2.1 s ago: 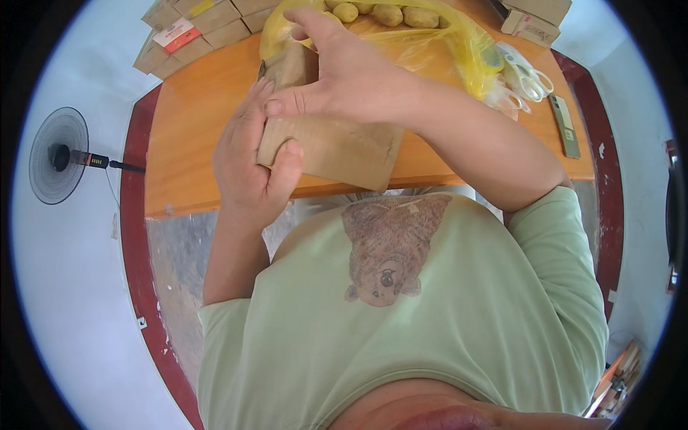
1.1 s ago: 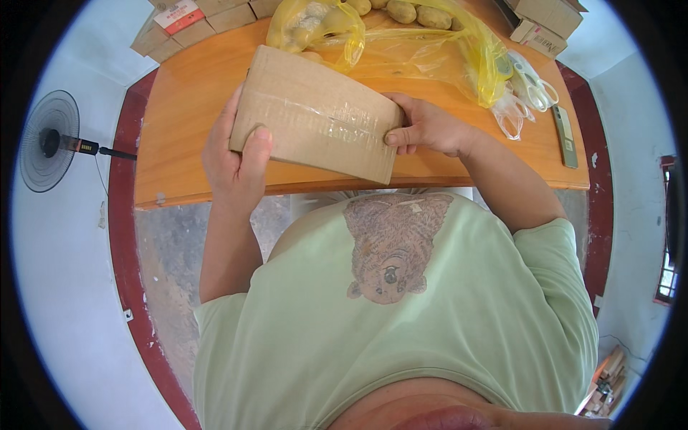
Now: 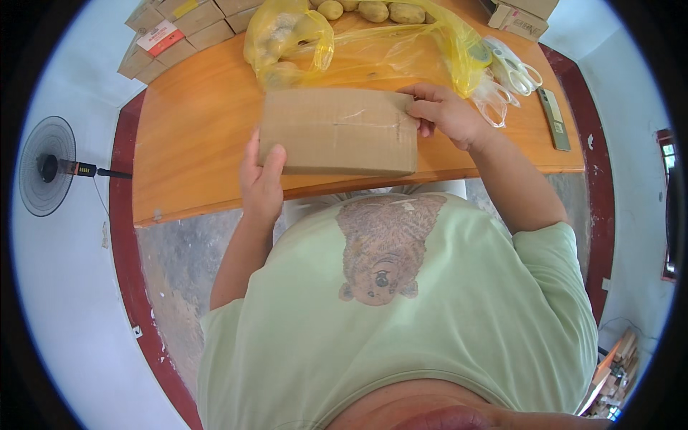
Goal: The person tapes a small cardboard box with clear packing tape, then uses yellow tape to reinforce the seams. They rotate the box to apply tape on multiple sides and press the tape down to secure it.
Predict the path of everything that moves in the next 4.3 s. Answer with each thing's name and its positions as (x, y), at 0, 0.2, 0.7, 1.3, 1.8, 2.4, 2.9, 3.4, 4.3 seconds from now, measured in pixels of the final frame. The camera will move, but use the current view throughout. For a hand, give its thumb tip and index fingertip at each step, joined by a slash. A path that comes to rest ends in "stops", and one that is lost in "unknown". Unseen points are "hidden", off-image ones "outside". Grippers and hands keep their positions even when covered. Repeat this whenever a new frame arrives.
small brown cardboard box: (339, 131) (344, 134) (344, 134) (341, 136) (344, 144) (337, 137) (324, 119) (320, 112) (338, 110)
right hand: (410, 111)/(396, 102) (392, 99)/(400, 75) (407, 103)/(409, 112) (416, 100)/(400, 105) (427, 153)/(421, 158) (419, 151)/(415, 152) (399, 149)/(379, 126) (376, 120)/(363, 105) (372, 102)/(367, 57)

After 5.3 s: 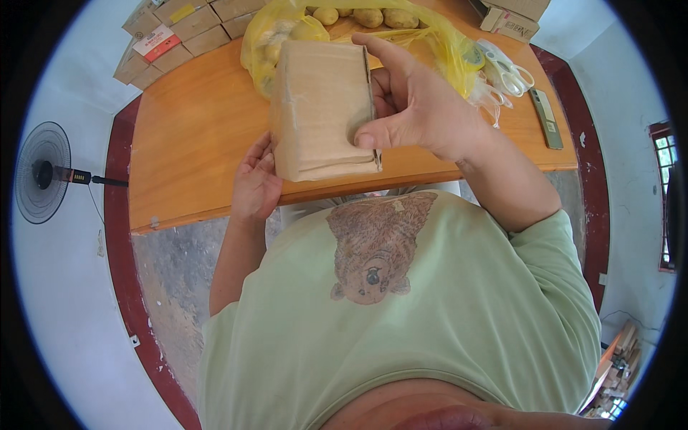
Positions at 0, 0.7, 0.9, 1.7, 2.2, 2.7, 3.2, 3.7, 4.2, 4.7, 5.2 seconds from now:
small brown cardboard box: (325, 111) (270, 99) (273, 110) (277, 108) (329, 130) (334, 127) (348, 123) stops
strip of clear packing tape: hidden (298, 75) (282, 73) (272, 84) (322, 123) (332, 122) (353, 114) (391, 111) (402, 109) (401, 116) (405, 108)
left hand: (270, 156)/(272, 132) (272, 132)/(300, 108) (297, 143)/(320, 118) (299, 132)/(326, 118) (244, 158)/(245, 141) (318, 166)/(298, 124) (351, 162)/(345, 101) (393, 150)/(389, 81) stops
right hand: (353, 143)/(354, 46) (328, 199)/(323, 57) (318, 189)/(313, 79) (340, 166)/(310, 90) (385, 149)/(341, 111) (378, 146)/(356, 107) (396, 116)/(388, 94) (416, 94)/(406, 87) (421, 82)/(410, 88) (426, 98)/(432, 107) (430, 91)/(432, 98)

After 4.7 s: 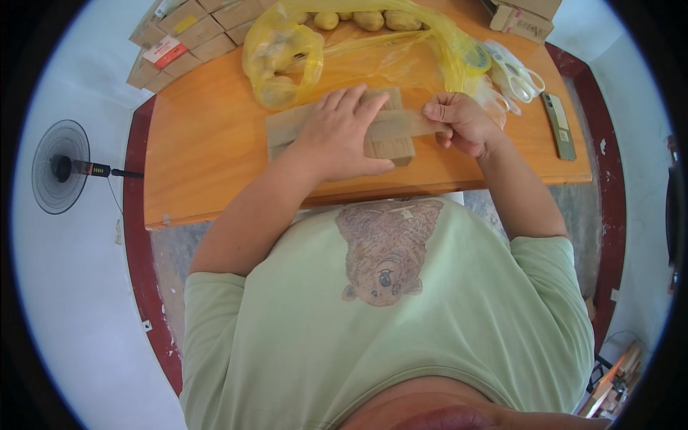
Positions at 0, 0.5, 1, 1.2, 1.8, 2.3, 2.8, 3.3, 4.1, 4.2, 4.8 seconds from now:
strip of clear packing tape: (398, 125) (402, 116) (403, 122) (402, 117) (399, 116) (388, 124) (391, 122) (402, 114) (346, 125) (347, 123) (354, 121)
left hand: (384, 161)/(381, 93) (382, 158)/(379, 90) (382, 157)/(379, 89) (383, 158)/(378, 91) (378, 159)/(375, 91) (377, 159)/(373, 92) (381, 158)/(378, 93) (390, 150)/(385, 89) (275, 142)/(277, 116) (274, 140)/(274, 114) (282, 142)/(279, 110)
right hand: (423, 106)/(430, 115) (427, 99)/(430, 106) (426, 114)/(429, 118) (428, 107)/(433, 112) (425, 102)/(431, 108) (402, 120)/(404, 125) (400, 118)/(398, 100) (392, 122)/(390, 91) (397, 119)/(392, 85) (399, 123)/(396, 90) (399, 129)/(390, 102)

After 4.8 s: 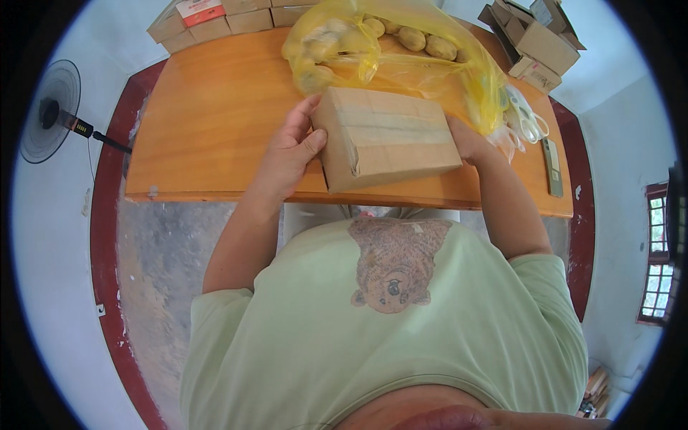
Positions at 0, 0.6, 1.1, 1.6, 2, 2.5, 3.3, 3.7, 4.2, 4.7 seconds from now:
strip of clear packing tape: (389, 128) (383, 132) (368, 140) (371, 141) (366, 140) (366, 142) (366, 141) (370, 141) stops
left hand: (325, 130)/(322, 98) (318, 122)/(324, 102) (302, 140)/(301, 137) (305, 140)/(312, 154) (304, 138)/(308, 147) (299, 143)/(307, 151) (306, 146)/(310, 160) (308, 146)/(312, 162) (310, 146)/(315, 154) (311, 144)/(314, 147)

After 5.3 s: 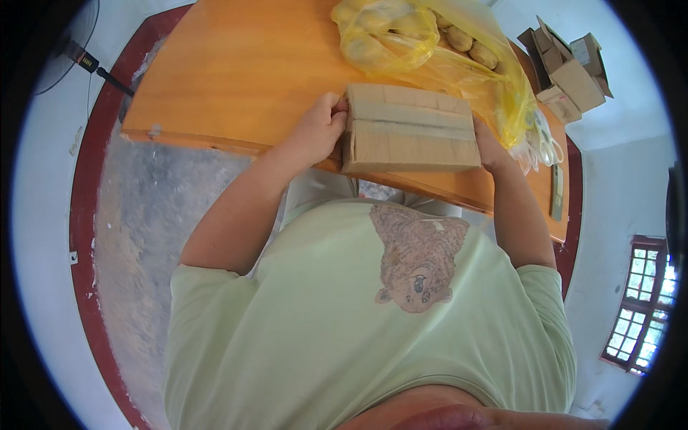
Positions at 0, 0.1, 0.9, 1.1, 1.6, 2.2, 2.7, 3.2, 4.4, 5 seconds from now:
strip of clear packing tape: (409, 121) (408, 120) (409, 124) (410, 123) (411, 121) (412, 122) (410, 122) (409, 120) (347, 114) (345, 115)
left hand: (344, 110)/(345, 111) (345, 110)/(347, 113) (348, 133)/(344, 114) (345, 131)/(343, 111) (344, 145)/(348, 104) (357, 172)/(333, 111) (378, 175)/(337, 108) (377, 174)/(339, 112) (319, 104)/(332, 114) (328, 116)/(324, 132)
right hand: (447, 137)/(450, 106) (448, 136)/(450, 106) (450, 137)/(450, 109) (451, 136)/(451, 108) (452, 138)/(453, 108) (451, 137)/(452, 109) (452, 133)/(450, 107) (472, 112)/(475, 88) (378, 163)/(371, 103) (378, 166)/(372, 104)

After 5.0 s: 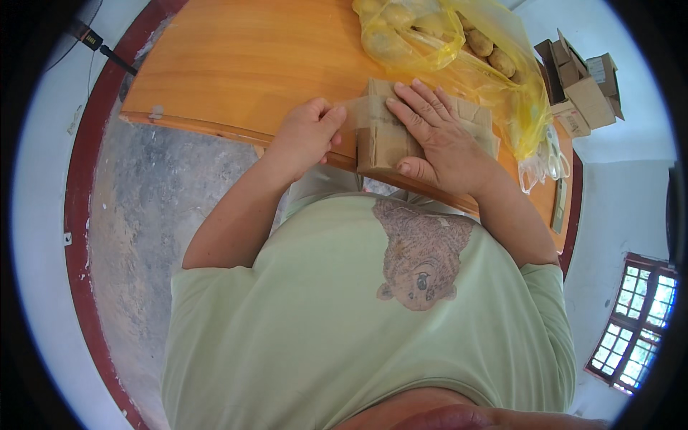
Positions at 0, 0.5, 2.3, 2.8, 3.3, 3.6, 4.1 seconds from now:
strip of clear packing tape: (363, 111) (394, 119) (422, 128) (423, 126) (424, 123) (433, 125) (435, 126)
left hand: (345, 110)/(339, 126) (359, 121)/(353, 135) (356, 121)/(350, 119) (360, 126)/(354, 117) (354, 121)/(353, 109) (389, 137)/(364, 78) (390, 161)/(405, 80)
right hand: (395, 167)/(393, 102) (435, 149)/(437, 102) (495, 133)/(482, 132) (495, 133)/(481, 129) (494, 130)/(478, 128) (493, 130)/(477, 127) (482, 126)/(469, 127)

